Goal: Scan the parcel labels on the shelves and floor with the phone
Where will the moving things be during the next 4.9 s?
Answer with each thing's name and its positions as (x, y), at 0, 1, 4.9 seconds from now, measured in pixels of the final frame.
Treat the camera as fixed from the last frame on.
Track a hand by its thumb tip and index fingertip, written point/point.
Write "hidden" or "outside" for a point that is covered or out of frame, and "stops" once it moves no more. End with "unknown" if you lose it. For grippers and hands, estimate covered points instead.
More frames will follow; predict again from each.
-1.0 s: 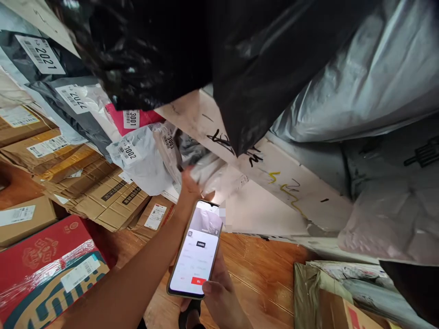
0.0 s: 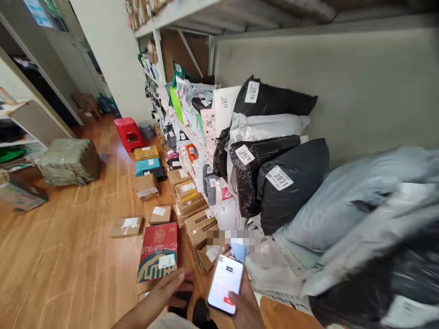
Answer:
smartphone: hidden (183, 279) outside
left hand: (180, 270)/(190, 269) (166, 282)/(177, 253) outside

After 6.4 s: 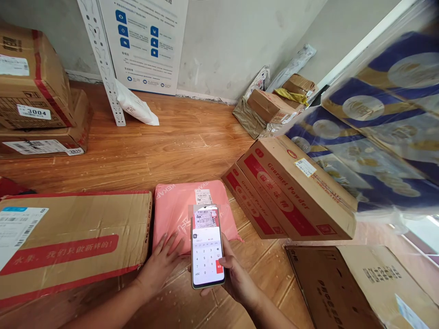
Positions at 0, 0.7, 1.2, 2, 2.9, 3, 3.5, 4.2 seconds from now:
smartphone: (206, 247) (207, 251) (220, 259) (235, 259) (234, 257) stops
right hand: (217, 262)/(210, 225) (210, 285)/(208, 239) (222, 287)/(223, 238) (238, 281)/(241, 240) (237, 284)/(238, 238) (236, 285)/(238, 238) (235, 283)/(239, 240) (234, 281)/(237, 241)

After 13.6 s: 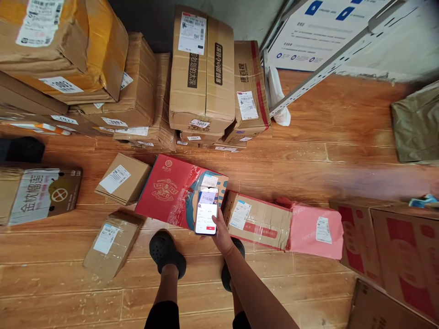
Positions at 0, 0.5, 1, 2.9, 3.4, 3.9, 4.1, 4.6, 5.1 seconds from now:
smartphone: hidden (207, 211) (200, 222) (104, 286) outside outside outside (19, 309) (52, 270)
left hand: (173, 251)/(169, 234) (173, 249)/(170, 234) (178, 248)/(181, 239) unknown

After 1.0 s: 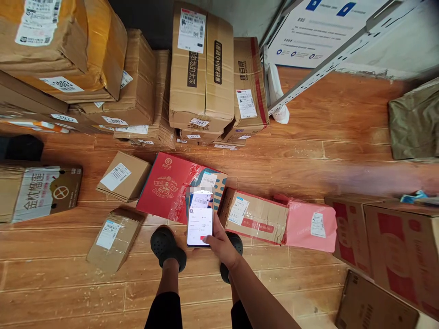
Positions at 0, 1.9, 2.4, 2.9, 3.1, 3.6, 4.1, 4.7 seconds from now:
smartphone: (200, 218) (112, 276) outside outside outside (31, 300) (59, 264) (64, 212)
right hand: (202, 240)/(202, 207) outside/(133, 246) outside/(36, 317) unknown

